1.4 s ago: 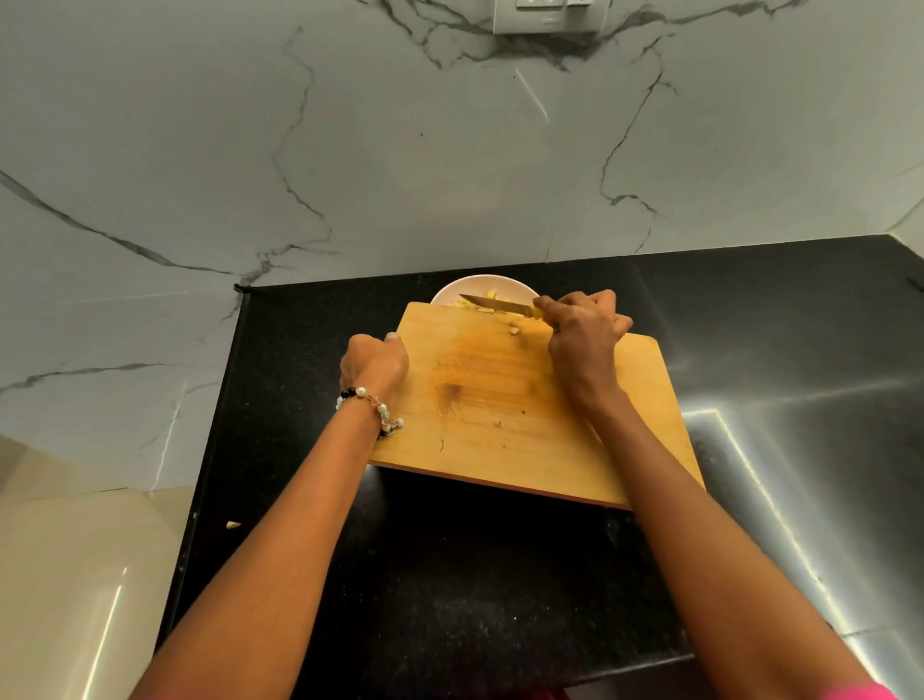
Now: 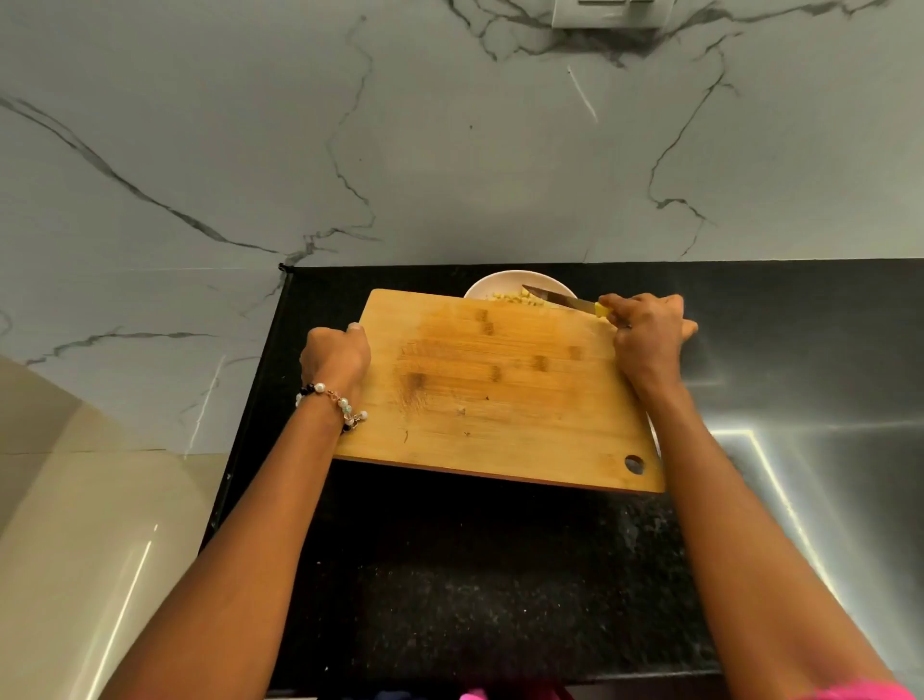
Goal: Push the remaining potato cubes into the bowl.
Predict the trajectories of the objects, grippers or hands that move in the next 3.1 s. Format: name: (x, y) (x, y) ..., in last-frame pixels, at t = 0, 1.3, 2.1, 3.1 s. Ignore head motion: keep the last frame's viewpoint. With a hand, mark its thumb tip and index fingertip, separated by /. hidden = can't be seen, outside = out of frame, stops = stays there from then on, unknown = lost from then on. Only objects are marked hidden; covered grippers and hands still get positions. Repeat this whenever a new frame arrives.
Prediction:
wooden cutting board: (494, 390) (468, 507) stops
yellow-handled knife: (592, 307) (574, 362) (586, 351) (555, 483)
left hand: (351, 323)/(358, 346) (373, 404)/(349, 379) (498, 332)/(507, 289) (409, 484)/(409, 453)
right hand: (626, 312)/(609, 293) (610, 381)/(605, 360) (604, 386)/(601, 374) (556, 534)/(590, 529)

